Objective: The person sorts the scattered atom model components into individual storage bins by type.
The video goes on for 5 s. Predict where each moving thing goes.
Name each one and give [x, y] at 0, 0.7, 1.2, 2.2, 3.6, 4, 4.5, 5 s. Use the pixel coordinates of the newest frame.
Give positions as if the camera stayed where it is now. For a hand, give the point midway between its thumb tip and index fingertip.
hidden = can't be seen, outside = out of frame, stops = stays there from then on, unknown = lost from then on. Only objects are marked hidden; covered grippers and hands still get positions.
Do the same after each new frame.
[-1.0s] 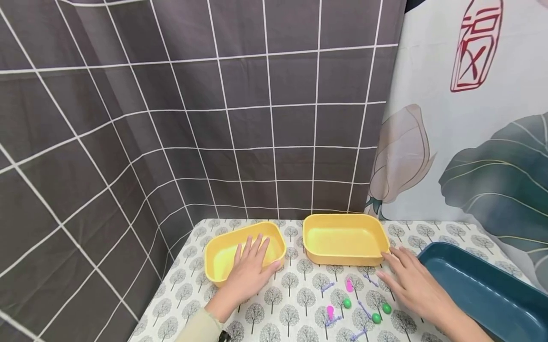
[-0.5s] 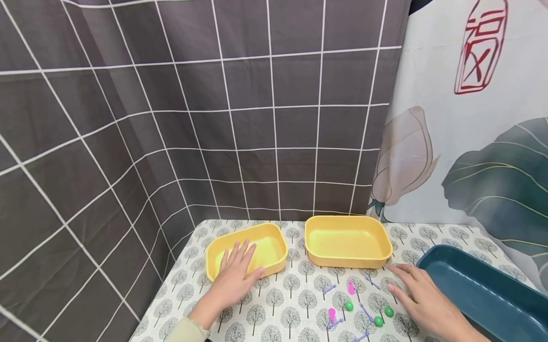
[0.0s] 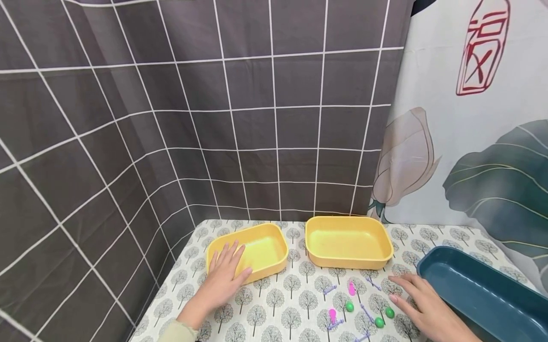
green atom model ball: [390, 313] [390, 313] [390, 313] [390, 312] [376, 297] [360, 287] [344, 275] [328, 267]
right hand: [393, 292] [393, 307] [392, 313] [391, 318] [377, 302] [361, 291] [346, 279] [330, 271]

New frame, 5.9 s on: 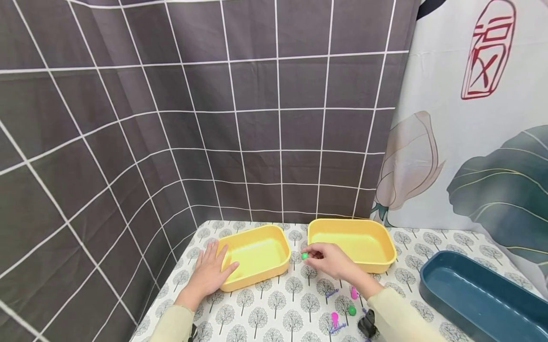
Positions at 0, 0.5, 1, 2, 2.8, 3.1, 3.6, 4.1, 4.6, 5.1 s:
green atom model ball: [305, 256] [290, 248] [280, 243] [237, 271] [237, 271] [237, 271] hidden hidden hidden hidden
right hand: [306, 260] [291, 253] [280, 247] [295, 247] [321, 260] [329, 267] [344, 274] [365, 282] [381, 296] [391, 307]

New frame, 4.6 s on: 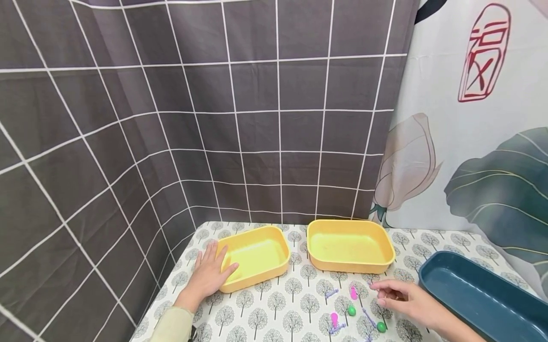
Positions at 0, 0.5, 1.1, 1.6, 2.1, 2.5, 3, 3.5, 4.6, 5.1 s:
green atom model ball: [382, 327] [382, 327] [382, 327] [382, 327] [382, 326] [382, 326] [382, 325] [383, 316] [370, 297] [356, 288]
right hand: [381, 296] [390, 307] [391, 321] [389, 326] [386, 330] [385, 331] [386, 330] [386, 324] [371, 303] [358, 294]

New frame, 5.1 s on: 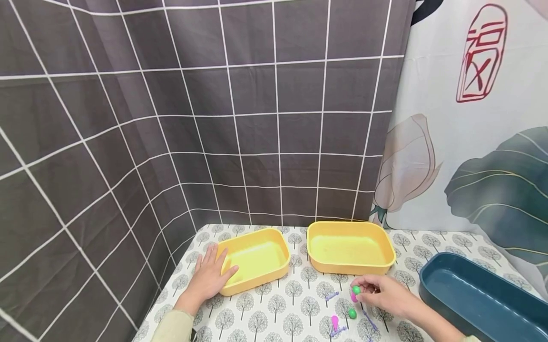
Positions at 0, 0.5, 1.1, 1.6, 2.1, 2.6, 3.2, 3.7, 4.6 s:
green atom model ball: [356, 290] [334, 279] [312, 268] [301, 259] [291, 254] [280, 248] [277, 244] [275, 245] [244, 276]
right hand: [359, 296] [336, 284] [315, 274] [304, 265] [293, 261] [281, 253] [278, 247] [280, 244] [301, 253]

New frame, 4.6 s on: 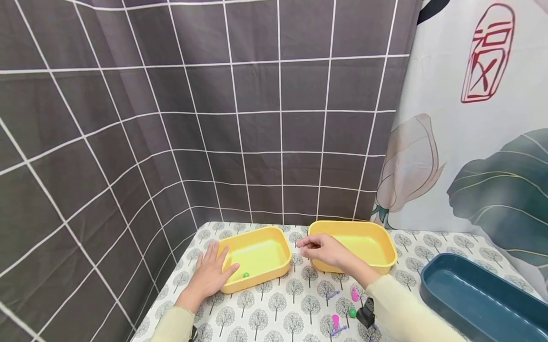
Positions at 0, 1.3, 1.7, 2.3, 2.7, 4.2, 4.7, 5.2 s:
green atom model ball: [353, 314] [353, 314] [353, 314] [353, 314] [353, 313] [353, 311] [351, 298] [340, 293]
right hand: [303, 252] [344, 282] [355, 296] [359, 307] [359, 312] [355, 316] [354, 305] [343, 299]

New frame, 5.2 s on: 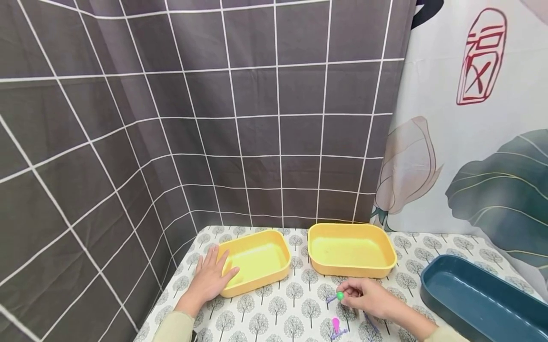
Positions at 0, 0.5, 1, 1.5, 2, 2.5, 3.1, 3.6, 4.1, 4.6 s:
green atom model ball: [340, 295] [325, 288] [309, 277] [297, 269] [282, 259] [278, 247] [278, 240] [264, 252] stops
right hand: [344, 302] [328, 293] [312, 283] [299, 274] [284, 265] [281, 251] [279, 244] [285, 242] [305, 248] [323, 263]

